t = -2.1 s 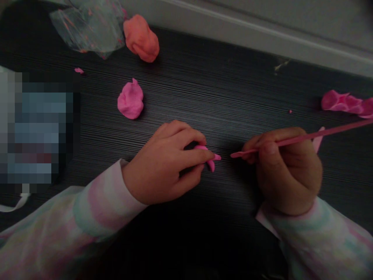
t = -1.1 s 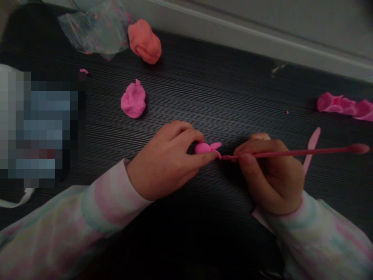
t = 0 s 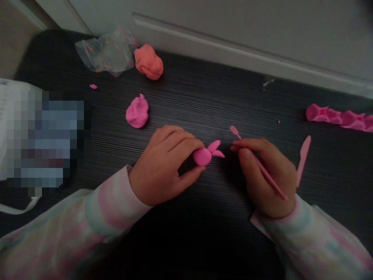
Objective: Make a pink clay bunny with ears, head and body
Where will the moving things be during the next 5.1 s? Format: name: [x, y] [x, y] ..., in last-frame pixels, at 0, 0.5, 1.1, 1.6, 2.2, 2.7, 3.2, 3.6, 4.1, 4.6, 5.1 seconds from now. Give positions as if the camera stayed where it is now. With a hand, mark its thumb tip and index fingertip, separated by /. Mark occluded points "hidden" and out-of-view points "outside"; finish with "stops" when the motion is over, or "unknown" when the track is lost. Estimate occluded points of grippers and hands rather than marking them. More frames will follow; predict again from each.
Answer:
pink clay bunny head with ears: [206, 156] [216, 167] [214, 168] [213, 169] [204, 169] [208, 162] [202, 160] [201, 160] [201, 158] [202, 163] [201, 144]
thin pink sculpting stick: [259, 163] [270, 170] [261, 172] [259, 171] [291, 165] [285, 164] [286, 171] [283, 173] [284, 171] [283, 159] [317, 148]
left hand: [201, 167]/[203, 153] [209, 179]/[212, 163] [215, 178]/[211, 159] [213, 178]/[214, 163] [205, 174]/[203, 167] [204, 169]/[210, 160] [203, 172]/[214, 166] [203, 171]/[213, 168] [202, 172]/[215, 164] [199, 172]/[202, 158] [210, 159]/[196, 143]
right hand: [241, 155]/[232, 145] [231, 176]/[252, 161] [225, 174]/[242, 162] [225, 172]/[241, 159] [277, 153]/[248, 158] [267, 156]/[257, 157] [259, 170]/[239, 172] [246, 171]/[233, 173] [252, 169]/[236, 172] [261, 154]/[246, 154] [298, 149]/[293, 135]

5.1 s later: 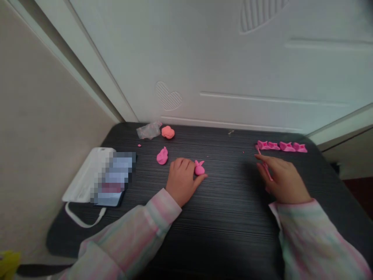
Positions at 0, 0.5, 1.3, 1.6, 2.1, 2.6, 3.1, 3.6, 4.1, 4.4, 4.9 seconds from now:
thin pink sculpting stick: [265, 164] [276, 171] [277, 176] stops
pink clay lump: [162, 156] [165, 154] [184, 167] [195, 182] [199, 182] [202, 187] [201, 188] [201, 196] [196, 191] [197, 207] [178, 177]
soft pink clay piece: hidden hidden hidden hidden hidden hidden hidden hidden hidden [224, 208] [236, 190]
left hand: [206, 177]/[197, 169] [174, 157]/[169, 146] [189, 164]/[189, 163] [201, 180]/[193, 180] [207, 192]/[200, 185] [208, 190]/[202, 183] [207, 191]/[200, 186] [208, 195]/[198, 190] [206, 202]/[201, 192] [210, 222]/[202, 209] [184, 172]/[188, 168]
right hand: [257, 166]/[253, 159] [282, 179]/[269, 167] [249, 172]/[245, 160] [195, 193]/[195, 178] [203, 189]/[200, 185] [214, 184]/[212, 182] [201, 194]/[196, 186] [207, 193]/[207, 192] [206, 201]/[200, 197] [212, 212]/[212, 211] [231, 182]/[232, 174]

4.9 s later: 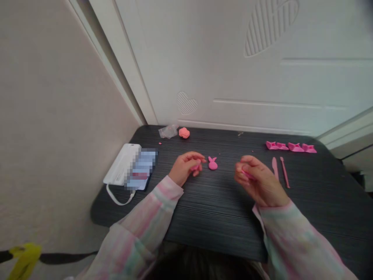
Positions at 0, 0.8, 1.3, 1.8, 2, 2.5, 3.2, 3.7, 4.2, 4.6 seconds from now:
pink clay lump: [196, 167] [180, 153] [173, 146] stops
soft pink clay piece: [247, 173] [242, 178] [251, 149] [234, 135] [229, 130] [217, 120] [236, 100] [231, 107] [232, 106] [229, 104]
left hand: [201, 162]/[204, 160] [188, 151]/[187, 142] [225, 126]/[233, 122] [220, 87]/[246, 76] [228, 86]/[257, 84] [211, 101]/[230, 100] [239, 100]/[240, 95] [236, 106]/[230, 92] [236, 102]/[230, 85] [234, 103]/[226, 88]
right hand: [243, 166]/[243, 161] [241, 158]/[239, 174] [269, 121]/[253, 151] [238, 104]/[228, 81] [243, 101]/[237, 78] [281, 92]/[271, 77] [235, 105]/[235, 101] [230, 116]/[228, 102] [229, 118]/[228, 102] [232, 115]/[230, 95]

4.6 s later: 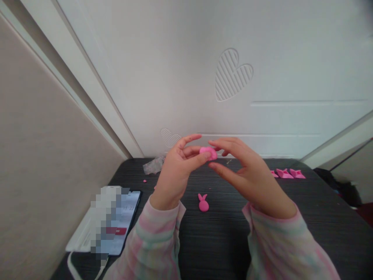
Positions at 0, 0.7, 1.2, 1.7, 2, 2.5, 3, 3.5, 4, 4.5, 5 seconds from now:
soft pink clay piece: [208, 154] [220, 160] [216, 166] [208, 156] [213, 155] [220, 151] [217, 157] [216, 160] [216, 161] [218, 161] [220, 159]
left hand: [212, 154]/[203, 136] [213, 157]/[219, 140] [217, 166]/[218, 143] [213, 160]/[204, 143] [215, 159]/[214, 142] [223, 158]/[222, 155] [216, 155]/[214, 154] [218, 159]/[214, 161] [214, 157]/[214, 160] [213, 154]/[216, 156] [219, 161]/[212, 160]
right hand: [212, 165]/[207, 145] [214, 164]/[210, 157] [214, 170]/[205, 160] [216, 171]/[212, 148] [213, 160]/[212, 154] [222, 149]/[224, 149] [224, 149]/[222, 152] [221, 151]/[219, 155] [220, 154]/[218, 156] [222, 152]/[220, 155] [224, 151]/[223, 155]

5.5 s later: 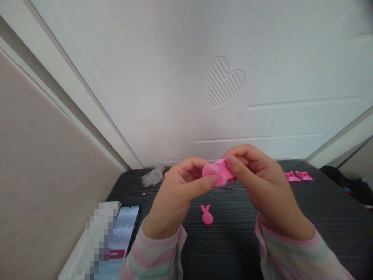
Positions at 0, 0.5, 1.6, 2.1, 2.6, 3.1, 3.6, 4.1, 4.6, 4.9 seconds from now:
soft pink clay piece: [219, 172] [220, 170] [224, 172] [224, 171] [222, 171] [222, 174] [217, 171] [206, 164] [215, 163] [215, 163]
left hand: [219, 178]/[215, 172] [220, 178]/[216, 165] [223, 178]/[218, 171] [219, 175]/[211, 175] [231, 191]/[219, 174] [226, 186]/[218, 190] [218, 180]/[211, 166] [209, 166]/[206, 177] [207, 162]/[209, 163] [209, 163]/[209, 156]
right hand: [226, 159]/[225, 164] [229, 158]/[227, 163] [235, 158]/[233, 161] [234, 159]/[233, 162] [228, 160]/[227, 162] [223, 162]/[223, 166] [225, 164]/[212, 169] [217, 175]/[212, 157] [215, 171]/[210, 158] [212, 174]/[206, 153]

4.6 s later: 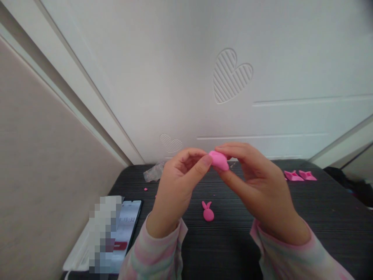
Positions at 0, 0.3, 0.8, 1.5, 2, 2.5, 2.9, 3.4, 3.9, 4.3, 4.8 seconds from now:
soft pink clay piece: [219, 160] [218, 159] [223, 161] [216, 164] [221, 159] [217, 162] [214, 167] [211, 160] [212, 162] [216, 164] [217, 162]
left hand: [210, 158]/[213, 159] [213, 159]/[213, 153] [214, 164]/[218, 150] [211, 162]/[212, 160] [210, 161]/[208, 150] [215, 166]/[215, 167] [216, 165]/[217, 165] [210, 158]/[213, 156] [214, 163]/[213, 164] [209, 158]/[216, 161] [213, 164]/[217, 159]
right hand: [219, 168]/[214, 154] [216, 170]/[210, 150] [221, 169]/[223, 162] [219, 169]/[217, 152] [227, 160]/[230, 152] [225, 163]/[224, 157] [222, 165]/[217, 159] [214, 173]/[211, 151] [218, 167]/[214, 152] [223, 163]/[220, 150] [224, 163]/[221, 150]

